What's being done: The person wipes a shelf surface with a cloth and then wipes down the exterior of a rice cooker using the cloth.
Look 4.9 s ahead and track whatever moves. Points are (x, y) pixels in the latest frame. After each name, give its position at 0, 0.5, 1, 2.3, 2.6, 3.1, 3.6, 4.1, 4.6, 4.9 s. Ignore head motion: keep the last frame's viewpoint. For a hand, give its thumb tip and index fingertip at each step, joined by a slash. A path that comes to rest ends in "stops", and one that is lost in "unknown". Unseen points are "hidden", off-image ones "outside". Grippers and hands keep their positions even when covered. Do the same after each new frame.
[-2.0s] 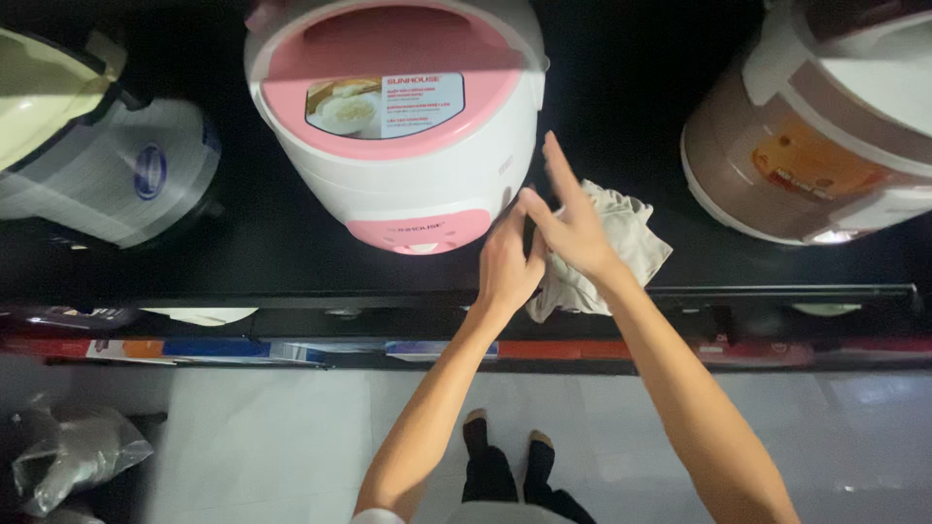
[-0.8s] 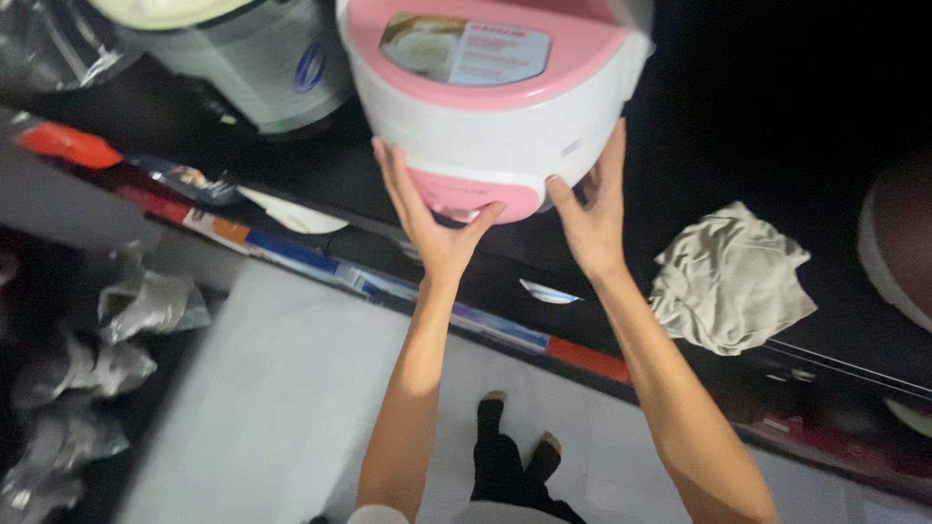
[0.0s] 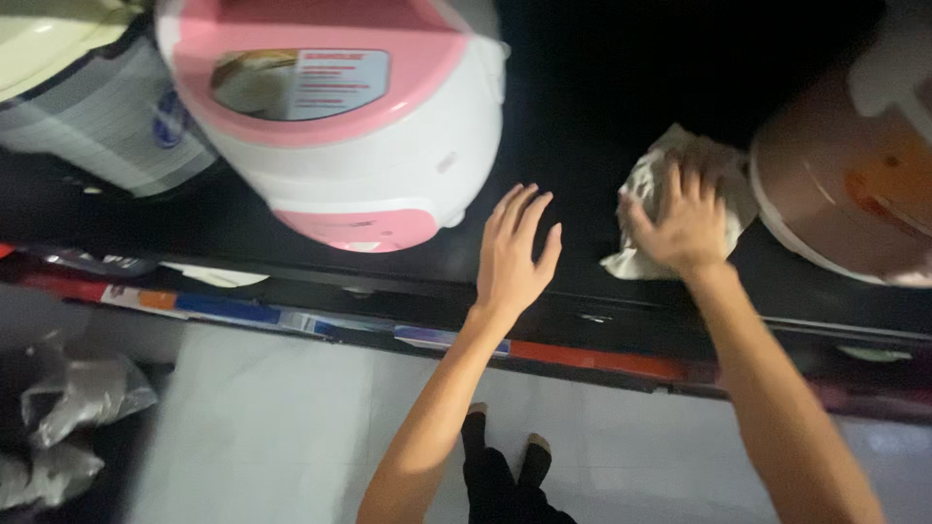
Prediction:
pink and white rice cooker: (342, 119) (342, 119) (342, 119) (366, 135) (361, 147) stops
off-white cloth: (681, 201) (613, 247) (664, 180) (549, 175) (576, 178) (657, 228) (574, 254) (616, 194) (634, 250) (611, 177)
left hand: (556, 228)/(546, 192) (541, 217)/(537, 194) (552, 243)/(552, 224) (355, 232)/(258, 193) (438, 277)/(390, 237) (537, 253)/(530, 217) (543, 256)/(525, 216) stops
right hand: (624, 197)/(675, 148) (575, 271)/(576, 213) (615, 175)/(635, 127) (434, 237)/(506, 138) (544, 175)/(566, 130) (628, 227)/(644, 185) (539, 280)/(540, 228) (579, 201)/(601, 160) (601, 275)/(601, 222) (575, 189)/(602, 141)

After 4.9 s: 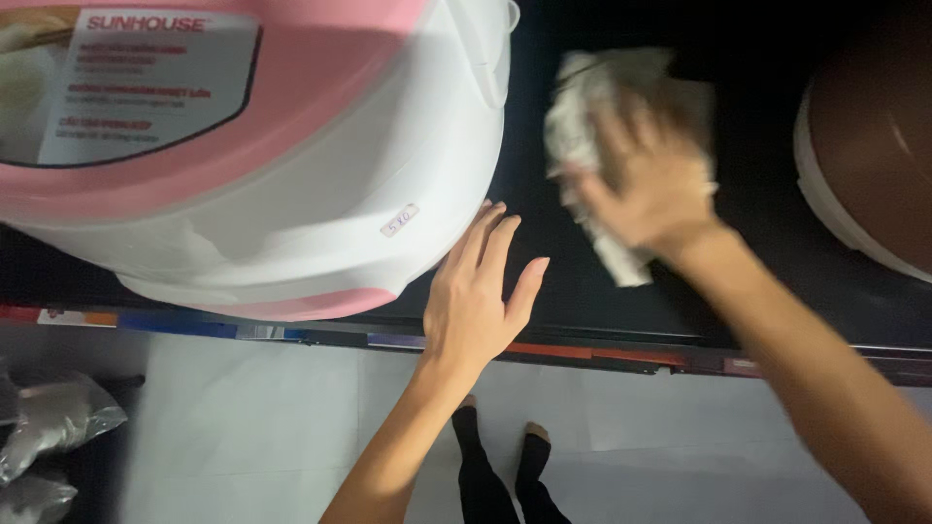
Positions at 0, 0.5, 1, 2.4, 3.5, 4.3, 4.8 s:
off-white cloth: (629, 148) (709, 238) (574, 190) (711, 158) (667, 108) (667, 127) (665, 234)
left hand: (540, 260)/(512, 219) (538, 258)/(513, 224) (531, 255)/(505, 210) (526, 276)/(525, 223) (530, 259)/(497, 210) (538, 265)/(495, 203) (544, 271)/(502, 211)
right hand: (581, 166)/(613, 97) (664, 264)/(678, 192) (518, 216)/(509, 148) (676, 188)/(688, 116) (613, 130)/(633, 79) (617, 142)/(635, 91) (626, 280)/(619, 205)

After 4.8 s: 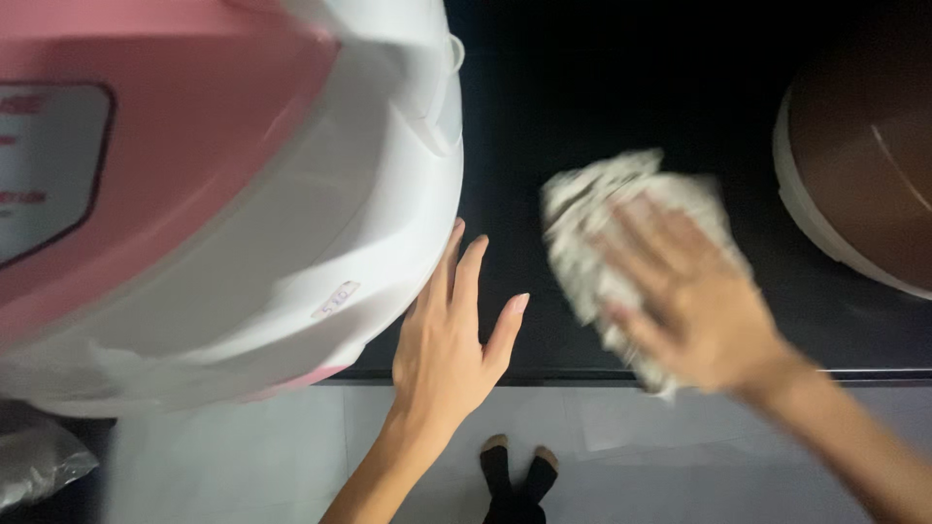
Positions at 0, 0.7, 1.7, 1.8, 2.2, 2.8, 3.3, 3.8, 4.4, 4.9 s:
off-white cloth: (641, 255) (564, 286) (586, 267) (634, 260) (610, 135) (675, 249) (552, 186) (681, 231) (534, 263) (694, 271)
left hand: (522, 299)/(475, 239) (521, 303)/(480, 242) (521, 306)/(478, 251) (521, 307)/(479, 253) (522, 305)/(483, 254) (520, 309)/(477, 260) (518, 302)/(475, 253) (516, 308)/(472, 261) (522, 311)/(475, 253) (532, 319)/(484, 265)
right hand: (606, 303)/(593, 226) (526, 352)/(511, 272) (562, 327)/(535, 254) (616, 317)/(587, 243) (573, 154)/(589, 105) (642, 287)/(632, 213) (512, 219)/(506, 153) (645, 256)/(652, 193) (484, 308)/(473, 231) (644, 296)/(656, 243)

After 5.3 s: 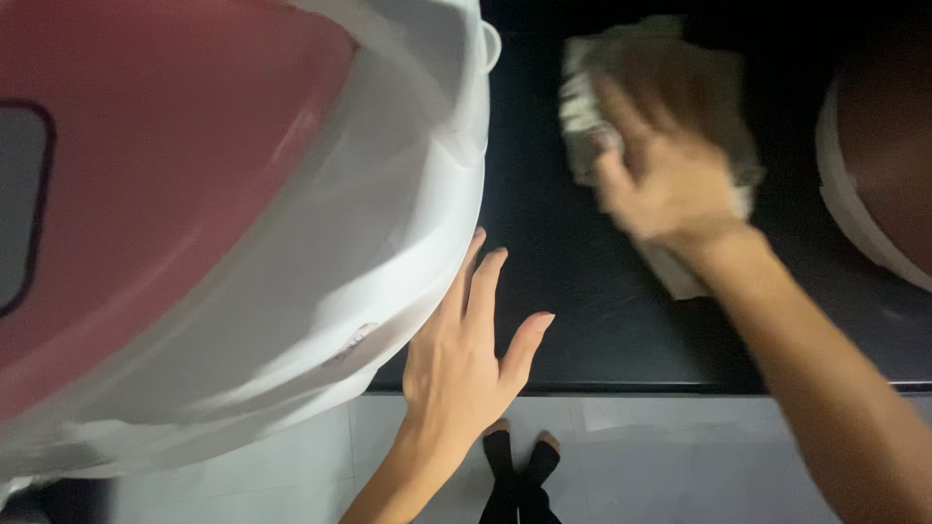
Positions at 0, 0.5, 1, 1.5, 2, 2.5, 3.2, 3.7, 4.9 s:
off-white cloth: (658, 138) (660, 286) (585, 155) (679, 293) (595, 171) (695, 264) (586, 264) (717, 156) (635, 205)
left hand: (548, 317)/(496, 254) (543, 322)/(485, 244) (550, 326)/(494, 239) (554, 331)/(496, 246) (552, 323)/(481, 237) (548, 323)/(485, 240) (546, 316)/(485, 226) (544, 315)/(489, 231) (547, 312)/(501, 233)
right hand: (604, 150)/(611, 74) (606, 345)/(576, 257) (522, 172)/(529, 91) (618, 348)/(599, 261) (535, 193)/(536, 112) (644, 323)/(625, 235) (531, 321)/(500, 242) (664, 174)/(671, 100) (576, 218)/(574, 126)

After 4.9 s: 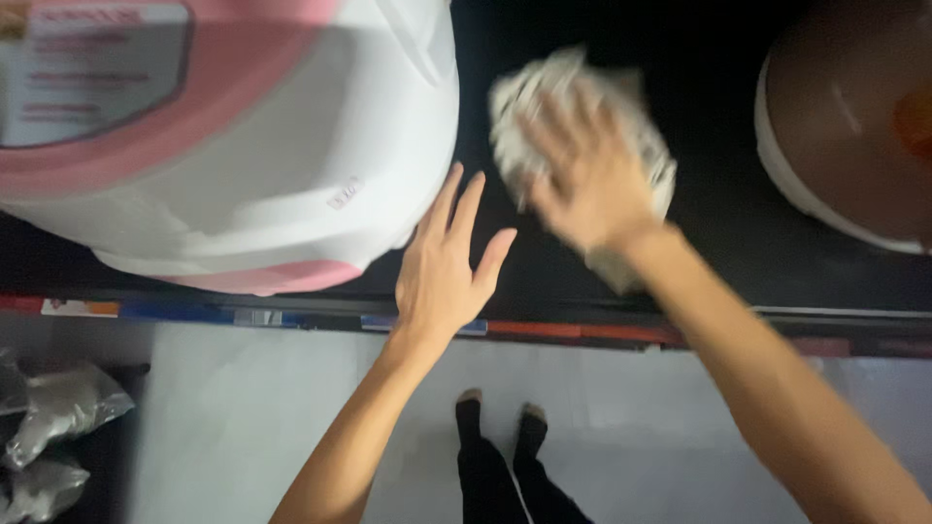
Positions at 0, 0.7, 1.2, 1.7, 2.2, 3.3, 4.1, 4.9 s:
off-white cloth: (580, 157) (596, 142) (681, 192) (551, 205) (665, 141) (553, 148) (586, 105) (665, 130)
left hand: (510, 234)/(475, 176) (506, 232)/(473, 180) (505, 233)/(472, 182) (509, 237)/(473, 182) (508, 236)/(472, 187) (509, 238)/(472, 185) (507, 238)/(471, 188) (504, 236)/(481, 202)
right hand: (535, 168)/(533, 98) (540, 151)/(554, 87) (619, 221)/(617, 151) (503, 234)/(488, 167) (606, 152)/(617, 84) (499, 171)/(489, 105) (534, 125)/(539, 66) (613, 143)/(625, 83)

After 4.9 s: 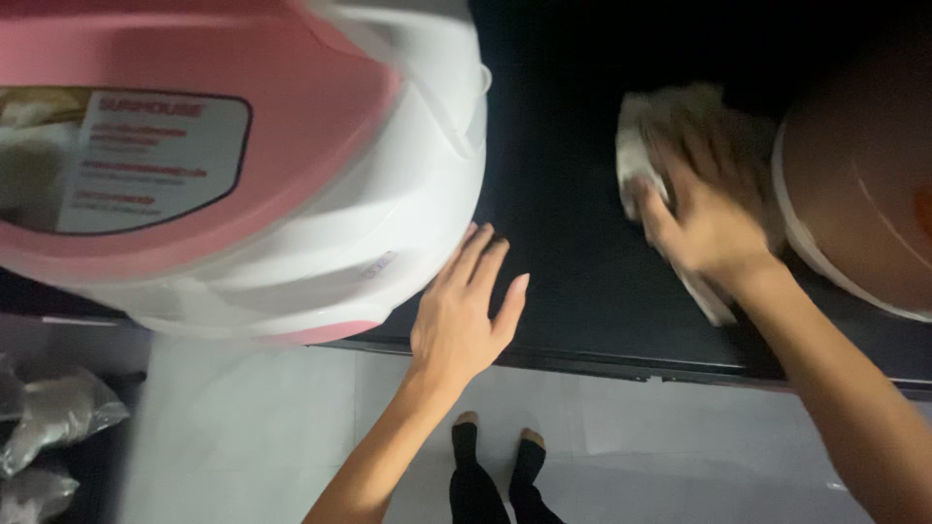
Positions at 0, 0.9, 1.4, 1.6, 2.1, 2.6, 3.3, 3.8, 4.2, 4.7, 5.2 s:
off-white cloth: (693, 186) (707, 237) (570, 216) (603, 278) (653, 147) (633, 279) (562, 236) (667, 162) (555, 253) (695, 190) (562, 252)
left hand: (523, 280)/(501, 243) (515, 283)/(499, 267) (522, 283)/(493, 231) (519, 283)/(491, 231) (517, 281)/(490, 235) (518, 283)/(493, 235) (513, 286)/(487, 231) (512, 283)/(483, 233) (514, 285)/(488, 231) (511, 285)/(484, 238) (512, 283)/(487, 231)
right hand: (640, 195)/(656, 134) (657, 251)/(664, 189) (512, 240)/(505, 173) (551, 320)/(532, 252) (600, 155)/(615, 101) (584, 319)/(559, 253) (505, 265)/(490, 193) (603, 170)/(616, 108) (501, 276)/(490, 207) (639, 195)/(656, 136) (505, 282)/(494, 210)

